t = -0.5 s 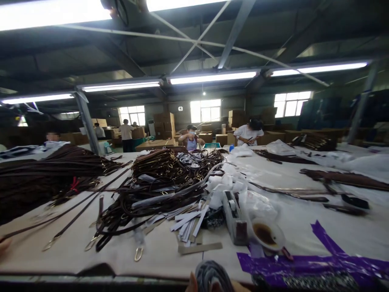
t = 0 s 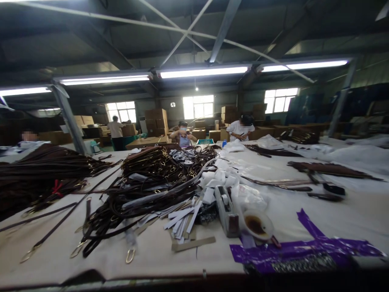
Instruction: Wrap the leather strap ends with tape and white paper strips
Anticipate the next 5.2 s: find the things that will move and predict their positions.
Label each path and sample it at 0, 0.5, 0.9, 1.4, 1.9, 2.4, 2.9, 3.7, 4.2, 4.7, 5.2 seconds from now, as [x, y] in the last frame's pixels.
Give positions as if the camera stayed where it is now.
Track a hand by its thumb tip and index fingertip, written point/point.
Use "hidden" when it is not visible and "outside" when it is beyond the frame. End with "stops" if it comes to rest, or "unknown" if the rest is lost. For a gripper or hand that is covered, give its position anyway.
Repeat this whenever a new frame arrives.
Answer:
dark leather strap in translucent sleeve: hidden outside outside [164, 272] [179, 260] [185, 264] [191, 270] outside outside outside [183, 275]
white paper strip with brown back: hidden hidden hidden [192, 245] [193, 278] [192, 279] [196, 288] outside outside outside outside
brown-backed paper strip: [194, 243] [194, 243] [192, 243] [195, 245] [195, 281] [193, 281] [197, 290] outside outside [208, 224] [220, 241]

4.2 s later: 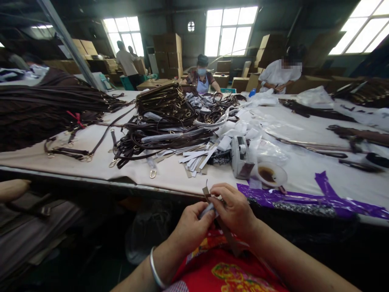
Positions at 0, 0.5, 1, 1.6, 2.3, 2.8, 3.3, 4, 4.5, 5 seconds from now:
dark leather strap in translucent sleeve: [207, 211] [220, 227] [196, 193] [191, 193] [200, 195] [199, 195] [202, 193] [215, 197] [209, 193] [212, 225]
white paper strip with brown back: [220, 219] [215, 237] [204, 205] [207, 205] [227, 215] [221, 209] [213, 199] [215, 210] [213, 203] [217, 229]
brown-backed paper strip: [220, 219] [223, 164] [235, 178] stops
left hand: [218, 213]/[218, 219] [216, 229]/[217, 235] [195, 195]/[197, 203] [190, 192]/[191, 198] [197, 196]/[200, 199] [196, 195]/[198, 201] [199, 194]/[202, 199] [214, 204]/[212, 196] [207, 199]/[207, 208] [219, 233]/[225, 234]
right hand: [214, 198]/[210, 199] [232, 142]/[231, 144] [210, 201]/[209, 207] [211, 212]/[207, 203] [220, 205]/[218, 204] [218, 209]/[217, 193] [212, 201]/[210, 210] [213, 202]/[214, 213] [214, 209]/[213, 208] [217, 222]/[213, 226]

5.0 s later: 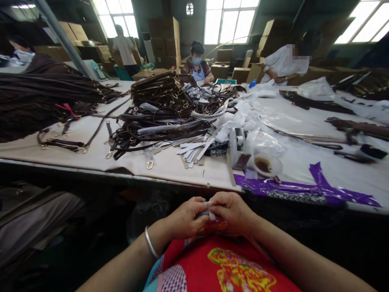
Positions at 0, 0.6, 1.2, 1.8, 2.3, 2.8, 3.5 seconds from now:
dark leather strap in translucent sleeve: [207, 211] [210, 233] [214, 212] [220, 188] [215, 195] [213, 187] [205, 173]
white paper strip with brown back: [211, 214] [216, 235] [214, 211] [213, 191] [209, 197] [210, 189] [208, 183]
left hand: [213, 218]/[219, 218] [215, 236]/[216, 240] [221, 213]/[216, 223] [216, 191]/[213, 200] [214, 197]/[213, 207] [211, 190]/[211, 199] [209, 190]/[208, 188]
right hand: [211, 208]/[208, 212] [218, 227]/[214, 231] [220, 220]/[220, 219] [235, 178]/[229, 175] [245, 144]/[245, 149] [244, 161]/[243, 165] [209, 183]/[218, 196]

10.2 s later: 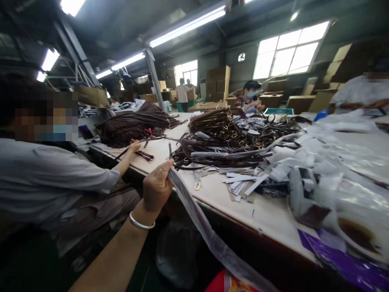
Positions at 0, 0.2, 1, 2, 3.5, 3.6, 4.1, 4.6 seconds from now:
dark leather strap in translucent sleeve: [207, 231] [220, 238] [285, 237] [287, 244] [252, 212] [255, 211] [267, 219] [208, 192]
left hand: [168, 172]/[175, 161] [195, 176]/[207, 164] [260, 243]/[254, 250] [254, 241]/[268, 237] unknown

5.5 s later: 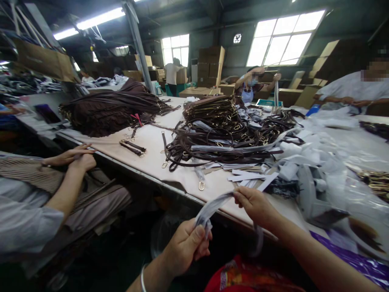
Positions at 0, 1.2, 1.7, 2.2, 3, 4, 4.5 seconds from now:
dark leather strap in translucent sleeve: [211, 209] [275, 237] [282, 226] [288, 218] [262, 248] [259, 240] [269, 278]
left hand: [203, 227]/[211, 241] [268, 247]/[256, 237] unknown
right hand: [234, 191]/[236, 199] outside unknown

